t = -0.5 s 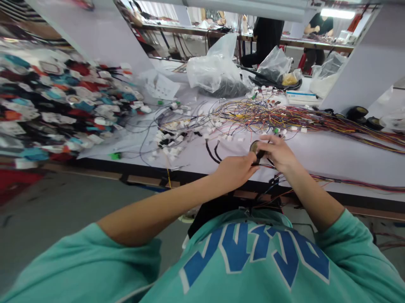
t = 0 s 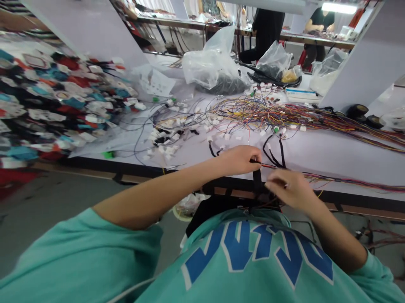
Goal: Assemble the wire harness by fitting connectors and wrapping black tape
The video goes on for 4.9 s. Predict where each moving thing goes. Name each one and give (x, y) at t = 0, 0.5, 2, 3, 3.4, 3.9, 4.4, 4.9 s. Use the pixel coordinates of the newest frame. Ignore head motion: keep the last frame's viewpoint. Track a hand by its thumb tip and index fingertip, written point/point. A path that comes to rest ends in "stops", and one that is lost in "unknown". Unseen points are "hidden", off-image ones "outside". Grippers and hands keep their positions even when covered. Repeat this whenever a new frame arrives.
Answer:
wire harness with black taped branches: (272, 167) (272, 166) (269, 168) (278, 170) (278, 170) (276, 165) (278, 170) (286, 165)
black tape roll: (259, 187) (257, 147) (274, 168) (266, 164) (268, 156) (286, 154) (273, 184) hidden
left hand: (258, 166)/(258, 167) (255, 165)/(255, 161) (259, 163)/(257, 168) (265, 171)/(262, 170) (261, 169)/(262, 171) (263, 165)/(264, 157) (270, 171)/(270, 169) (267, 162)/(267, 165)
right hand: (265, 182)/(268, 187) (253, 140)/(259, 139) (269, 174)/(282, 170) (275, 153)/(277, 140) (278, 151)/(281, 136) (283, 149)/(285, 146) (270, 192)/(280, 185) (296, 163)/(295, 163)

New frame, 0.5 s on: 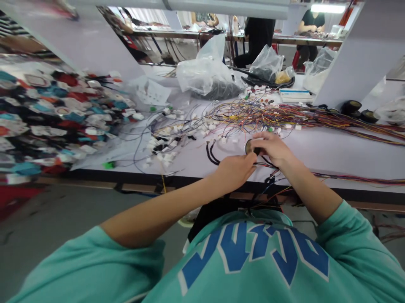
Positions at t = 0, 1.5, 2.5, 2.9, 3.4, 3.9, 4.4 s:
wire harness with black taped branches: (269, 166) (266, 168) (275, 170) (275, 169) (273, 165) (275, 169) (281, 163)
black tape roll: (252, 148) (270, 168) (262, 164) (264, 156) (282, 153) (270, 184) hidden
left hand: (251, 166)/(252, 162) (255, 163)/(254, 169) (262, 171)/(259, 170) (258, 169)/(259, 171) (260, 165)/(261, 158) (267, 170)/(267, 169) (263, 162)/(264, 165)
right hand: (248, 141)/(254, 139) (265, 173)/(278, 169) (271, 153)/(273, 139) (274, 150)/(276, 136) (278, 149)/(280, 145) (267, 191)/(276, 184) (291, 161)/(290, 161)

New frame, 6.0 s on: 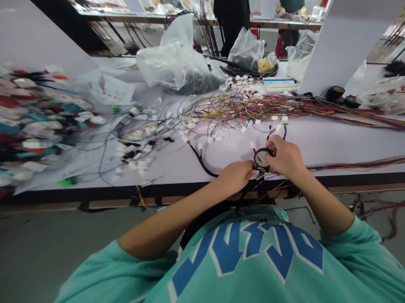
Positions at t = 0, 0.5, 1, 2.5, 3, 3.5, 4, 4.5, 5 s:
wire harness with black taped branches: (263, 171) (267, 169) (272, 164) (265, 167) (266, 160) (266, 162) stops
black tape roll: (263, 158) (260, 183) (256, 178) (255, 155) (265, 147) (263, 175) (259, 154) (255, 150) (272, 174)
left hand: (252, 171)/(252, 168) (262, 170)/(259, 175) (262, 164)/(258, 171) (254, 167)/(256, 168) (254, 162)/(255, 155) (259, 165)/(261, 167) (255, 161)/(257, 160) (256, 167)/(257, 162) (257, 167)/(263, 169)
right hand: (267, 155)/(266, 148) (260, 190)/(263, 184) (264, 177)/(264, 180) (257, 142)/(246, 142) (265, 142)/(267, 141) (268, 182)/(273, 182) (257, 146)/(254, 146) (255, 150)/(254, 147) (267, 178)/(274, 168)

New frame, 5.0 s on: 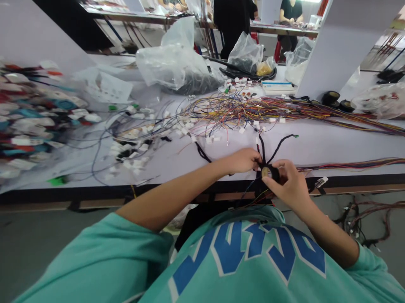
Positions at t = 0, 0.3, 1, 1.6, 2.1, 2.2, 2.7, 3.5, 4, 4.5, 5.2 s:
wire harness with black taped branches: (264, 165) (266, 167) (271, 155) (265, 162) (265, 163) (265, 164) (266, 165) (264, 164) (272, 173) (274, 185) (276, 186)
black tape roll: (270, 174) (263, 184) (262, 178) hidden hidden hidden (262, 155) (266, 149) (276, 182) (273, 201) hidden
left hand: (254, 167)/(261, 170) (262, 167)/(260, 171) (258, 152)/(261, 151) (256, 163)/(256, 165) (256, 166)/(256, 167) (256, 166)/(256, 166) (257, 167)/(256, 165) (260, 166)/(256, 158) (265, 177)/(265, 178) (271, 184)/(269, 186) (277, 188)/(264, 189)
right hand: (264, 178)/(271, 168) (260, 193)/(265, 185) (256, 197)/(254, 174) (254, 145)/(251, 146) (250, 153)/(259, 152) (253, 152)/(257, 153) (269, 149)/(272, 148) (266, 146)/(266, 141) (272, 192)/(276, 194) (271, 217)/(279, 205) (271, 192)/(279, 205)

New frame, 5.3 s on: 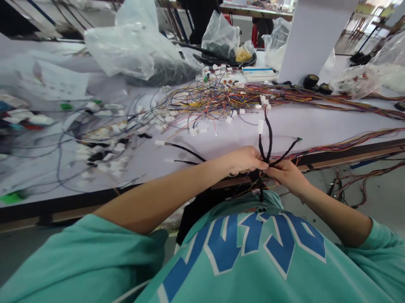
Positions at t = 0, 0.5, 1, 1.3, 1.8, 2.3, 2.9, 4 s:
wire harness with black taped branches: (267, 165) (265, 148) (260, 150) (262, 143) (265, 145) (266, 144) (262, 140) (264, 151)
left hand: (267, 168)/(257, 169) (263, 153)/(261, 158) (261, 153)/(258, 154) (263, 148)/(258, 147) (262, 151)/(248, 146) (264, 151)/(248, 147) (266, 152)/(252, 147) (257, 156)/(258, 161)
right hand: (264, 170)/(273, 180) (270, 150)/(269, 152) (292, 129)/(293, 135) (267, 159)/(277, 166) (260, 152)/(262, 165) (267, 145)/(269, 153) (259, 136)/(263, 135) (268, 140)/(272, 146)

